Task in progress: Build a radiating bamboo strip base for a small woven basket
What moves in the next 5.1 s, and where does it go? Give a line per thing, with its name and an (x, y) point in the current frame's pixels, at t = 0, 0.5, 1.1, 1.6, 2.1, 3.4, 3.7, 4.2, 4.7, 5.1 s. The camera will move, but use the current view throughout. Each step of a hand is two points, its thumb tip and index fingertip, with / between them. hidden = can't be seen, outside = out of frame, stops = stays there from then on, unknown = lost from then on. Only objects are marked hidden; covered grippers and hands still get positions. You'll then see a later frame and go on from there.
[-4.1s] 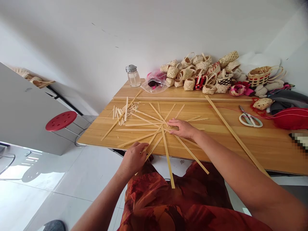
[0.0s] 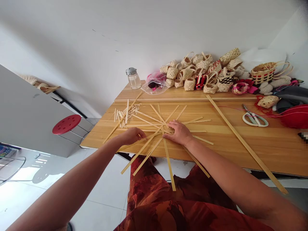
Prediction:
left hand: (141, 139)/(145, 141) (144, 143)/(145, 141) (143, 142)/(141, 142) (142, 134)/(149, 130) (153, 147)/(156, 137) (156, 135)/(163, 131) (161, 135)/(165, 133) stops

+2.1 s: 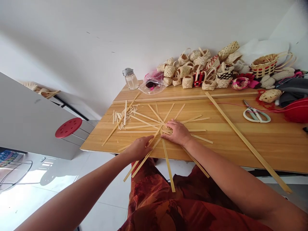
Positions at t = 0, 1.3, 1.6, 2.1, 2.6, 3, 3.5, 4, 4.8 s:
left hand: (151, 148)/(154, 137) (154, 135)/(161, 132) (159, 135)/(163, 133) (159, 135)/(163, 132) (159, 136)/(162, 132) (159, 136)/(162, 132) (159, 136)/(162, 132) (159, 134)/(161, 132) (158, 135)/(161, 130)
right hand: (161, 137)/(164, 125) (161, 136)/(164, 125) (161, 136)/(164, 125) (161, 136)/(164, 126) (161, 136)/(163, 125) (161, 137)/(162, 126) (161, 136)/(163, 126) (162, 134)/(163, 126) (236, 131)/(240, 132)

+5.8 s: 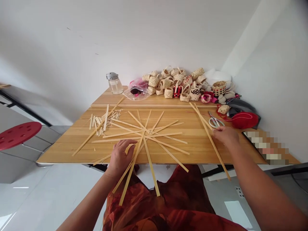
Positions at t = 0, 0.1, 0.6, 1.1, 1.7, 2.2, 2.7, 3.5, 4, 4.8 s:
long flat bamboo strip: (210, 127) (212, 126) (168, 120) (128, 151) (92, 165) (90, 165) (93, 161) (120, 149) (119, 149) (124, 142)
left hand: (132, 145)/(136, 144) (133, 146)/(136, 144) (152, 142)/(153, 134) (112, 169)/(116, 157) (104, 157)/(115, 149) (107, 156)/(117, 148) (112, 154)/(124, 147) (124, 146)/(130, 141) (123, 146)/(130, 142) (124, 143)/(131, 140)

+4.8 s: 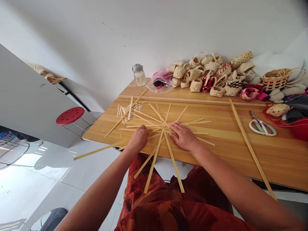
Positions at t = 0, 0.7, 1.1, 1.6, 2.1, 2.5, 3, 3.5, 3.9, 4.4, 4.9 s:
long flat bamboo strip: (147, 133) (155, 131) (159, 130) (164, 127) stops
left hand: (146, 134)/(152, 132) (151, 133)/(156, 127) (148, 133)/(151, 133) (159, 129)/(160, 129) (155, 131)/(159, 130) (158, 129)/(161, 129) (157, 130)/(159, 129) (155, 129)/(159, 128) (158, 128)/(162, 125) (167, 132)/(168, 122) (169, 132)/(170, 126)
right hand: (170, 134)/(169, 125) (170, 134)/(169, 125) (170, 134)/(169, 125) (170, 134)/(169, 125) (170, 134)/(169, 125) (170, 134)/(170, 125) (170, 134)/(169, 125) (170, 134)/(169, 125) (170, 134)/(169, 126) (170, 134)/(169, 126) (174, 129)/(171, 122)

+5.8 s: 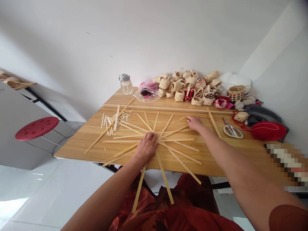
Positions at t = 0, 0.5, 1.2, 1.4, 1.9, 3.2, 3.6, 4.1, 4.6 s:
right hand: (188, 120)/(185, 117) (186, 119)/(186, 117) (185, 120)/(183, 118) (185, 121)/(183, 118) (185, 122)/(181, 120) (191, 137)/(193, 139) (193, 137)/(195, 140) (196, 136)/(199, 139) (197, 136)/(200, 139)

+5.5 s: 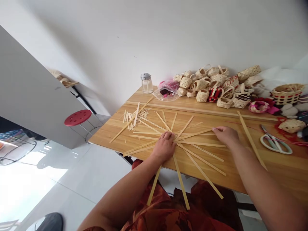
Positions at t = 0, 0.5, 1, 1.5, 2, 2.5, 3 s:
right hand: (212, 128)/(214, 131) (209, 127)/(213, 131) (218, 133)/(220, 134) (217, 134)/(222, 136) (217, 135)/(222, 139) stops

